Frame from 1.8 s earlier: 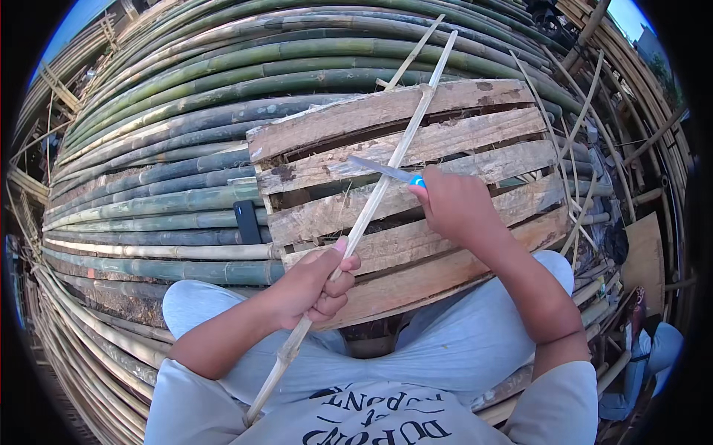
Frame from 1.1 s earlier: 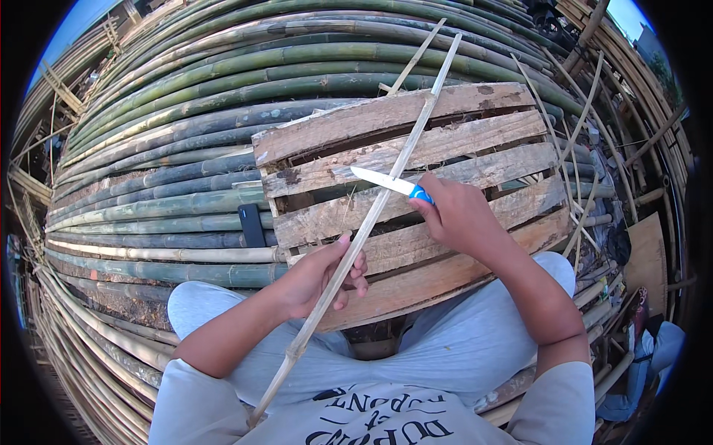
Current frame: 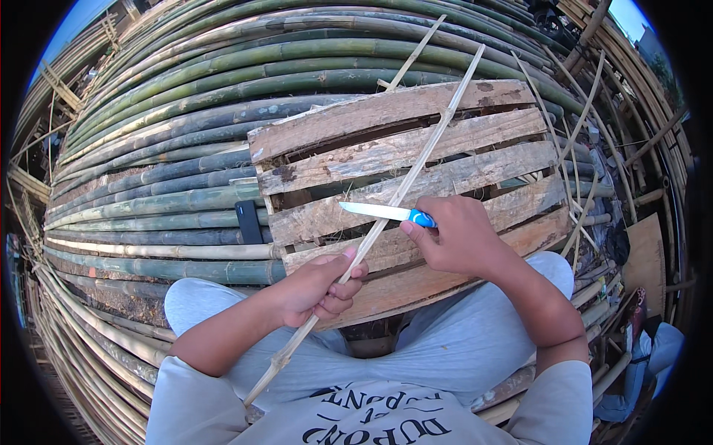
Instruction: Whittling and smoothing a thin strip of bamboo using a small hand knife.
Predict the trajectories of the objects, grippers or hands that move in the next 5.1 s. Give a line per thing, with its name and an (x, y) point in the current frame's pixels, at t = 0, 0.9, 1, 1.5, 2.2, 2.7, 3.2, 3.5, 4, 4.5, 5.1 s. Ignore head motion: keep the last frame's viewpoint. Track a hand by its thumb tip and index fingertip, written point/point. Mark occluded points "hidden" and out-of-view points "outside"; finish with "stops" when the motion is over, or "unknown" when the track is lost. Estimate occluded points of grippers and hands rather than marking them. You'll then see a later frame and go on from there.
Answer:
thin pale bamboo strip: (380, 225) (380, 217) (382, 220) (391, 219) (384, 214) (378, 216) (366, 219) (358, 220) (367, 218) (370, 217) (362, 220)
small knife with blue handle: (405, 215) (427, 172) (415, 183) (416, 175) (453, 153) (401, 196) (397, 193) (389, 187) (410, 191) (406, 191) (412, 175)
left hand: (352, 248)/(353, 277) (353, 245)/(356, 276) (354, 249)/(358, 279) (357, 250)/(360, 278) (350, 249)/(354, 278) (347, 241)/(345, 275) (341, 236)/(341, 272) (338, 235)/(338, 269) (341, 239)/(338, 273) (343, 241)/(341, 276) (337, 237)/(332, 273)
right hand: (410, 232)/(429, 226) (410, 191)/(430, 196) (395, 203)/(415, 206) (405, 198)/(416, 207) (462, 158)/(472, 158) (402, 209)/(427, 204) (393, 211)/(419, 211) (396, 202)/(422, 201) (421, 190)/(429, 196) (411, 202)/(429, 206) (424, 188)/(438, 190)

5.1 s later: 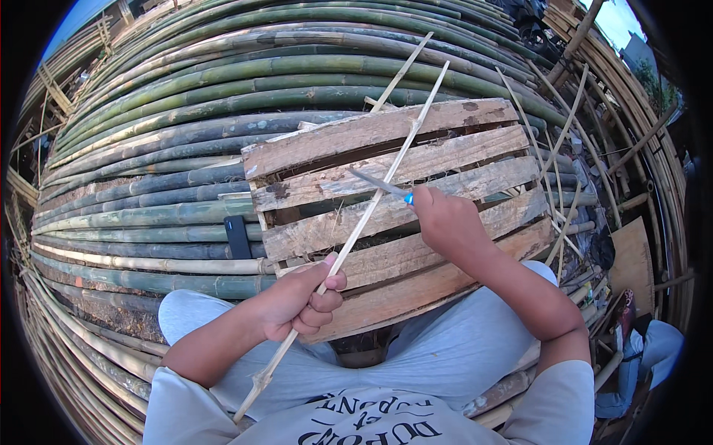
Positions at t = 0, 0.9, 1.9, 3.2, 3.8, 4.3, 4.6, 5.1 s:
thin pale bamboo strip: (354, 236) (354, 244) (354, 247) (333, 246) (334, 247) (336, 246) (334, 243) (351, 240)
small knife with blue handle: (401, 192) (425, 151) (423, 150) (380, 186) (390, 173) (387, 172) (390, 162) (377, 187)
left hand: (331, 252)/(327, 287) (333, 269)/(331, 301) (332, 266)/(329, 298) (325, 248)/(326, 277) (322, 251)/(324, 280) (323, 248)/(325, 278) (322, 247)/(325, 277) (338, 258)/(339, 291)
right hand: (413, 204)/(425, 206) (436, 165)/(446, 164) (425, 173)/(433, 170) (398, 200)/(406, 198) (391, 184)/(404, 183) (395, 181)/(403, 180) (396, 170)/(406, 168) (368, 199)/(384, 223)

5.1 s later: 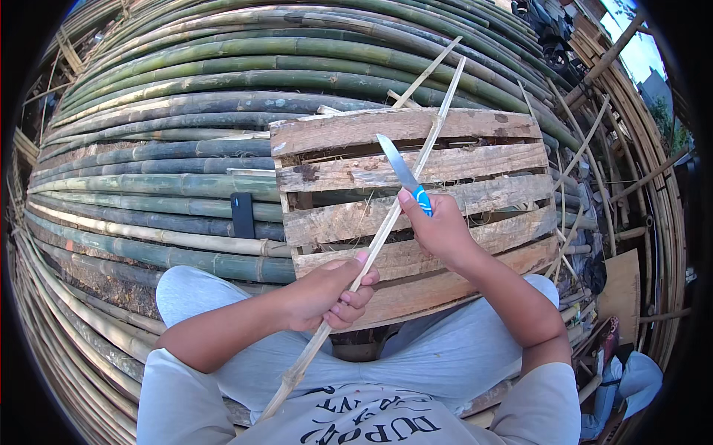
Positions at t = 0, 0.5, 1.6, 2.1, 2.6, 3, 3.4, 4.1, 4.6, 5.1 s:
thin pale bamboo strip: (382, 234) (400, 230) (411, 201) (422, 192) (421, 193) (403, 202) (399, 204) (396, 209) (394, 214) (405, 209)
small knife with blue handle: (410, 184) (460, 150) (431, 236) (439, 268) (446, 259) (446, 239) (443, 228) (394, 226) (402, 230) (412, 225)
left hand: (365, 250)/(364, 284) (373, 262)/(374, 286) (371, 238)/(367, 268) (365, 240)/(365, 272) (370, 244)/(371, 275) (370, 230)/(372, 256) (367, 223)/(374, 252) (365, 237)/(361, 260) (373, 267)/(366, 255) (374, 263)/(369, 266)
right hand: (400, 194)/(410, 220) (448, 161)/(452, 182) (453, 254)/(452, 239) (464, 274)/(466, 260) (470, 273)/(467, 256) (468, 253)/(475, 245) (463, 249)/(470, 241) (399, 239)/(415, 235) (407, 242)/(424, 239) (419, 236)/(434, 238)

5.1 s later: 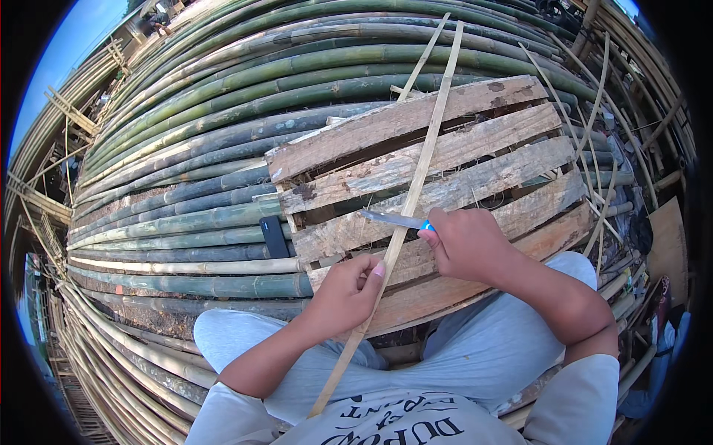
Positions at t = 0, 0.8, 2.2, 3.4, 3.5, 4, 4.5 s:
thin pale bamboo strip: (409, 208) (414, 211) (402, 234) (399, 237) (397, 236) (392, 242) (391, 238)
small knife with blue handle: (418, 224) (407, 252) (414, 226) (458, 131) (459, 129) (429, 153) (415, 202)
left hand: (383, 268)/(381, 271) (393, 266)/(406, 283) (374, 264)/(379, 293) (375, 263)/(380, 292) (374, 262)/(379, 291) (375, 256)/(377, 284) (369, 260)/(373, 287)
right hand: (427, 234)/(444, 232) (418, 262)/(434, 253) (432, 210)/(450, 212) (457, 149)/(472, 159) (457, 144)/(473, 154) (436, 160)/(450, 164) (418, 209)/(438, 208)

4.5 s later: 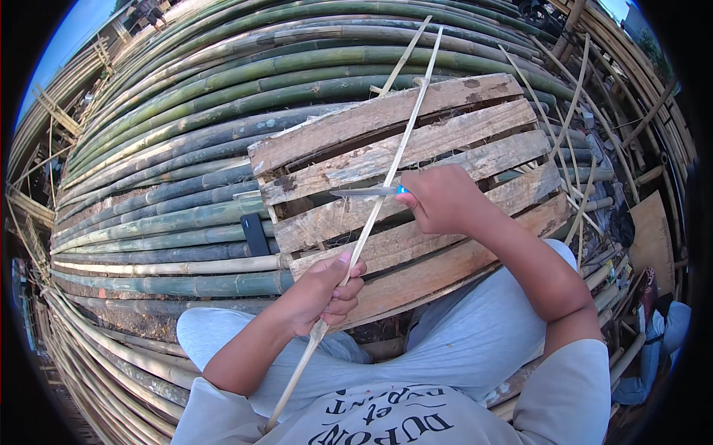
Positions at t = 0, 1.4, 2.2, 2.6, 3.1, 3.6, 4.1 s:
small knife with blue handle: (391, 190) (371, 220) (401, 172) (370, 215) (384, 196) (369, 219) (363, 237)
right hand: (394, 197)/(414, 196) (388, 205)/(408, 204) (407, 180)/(426, 181) (378, 222)/(397, 215) (391, 207)/(411, 205) (379, 225)/(397, 217) (371, 244)/(393, 234)

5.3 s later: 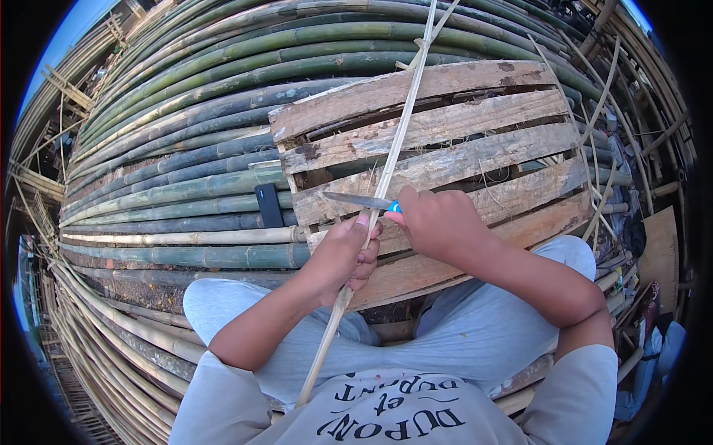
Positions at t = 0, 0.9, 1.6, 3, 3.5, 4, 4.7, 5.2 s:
thin pale bamboo strip: (379, 196) (388, 205) (386, 198) (386, 201) (384, 202) (374, 200) (359, 202) (356, 206)
small knife with blue handle: (384, 205) (398, 191) (389, 206) (407, 165) (424, 166) (433, 155) (403, 197) (400, 209)
left hand: (367, 212)/(375, 237) (374, 221)/(381, 250) (372, 220)/(379, 246) (370, 220)/(374, 247) (364, 219)/(378, 243) (360, 220)/(381, 240) (368, 227)/(389, 214) (359, 222)/(382, 211)
right hand: (390, 216)/(416, 209) (400, 207)/(423, 199) (394, 220)/(420, 210) (414, 173)/(434, 176) (439, 157)/(454, 204) (442, 147)/(448, 188) (417, 190)/(422, 226) (409, 204)/(424, 235)

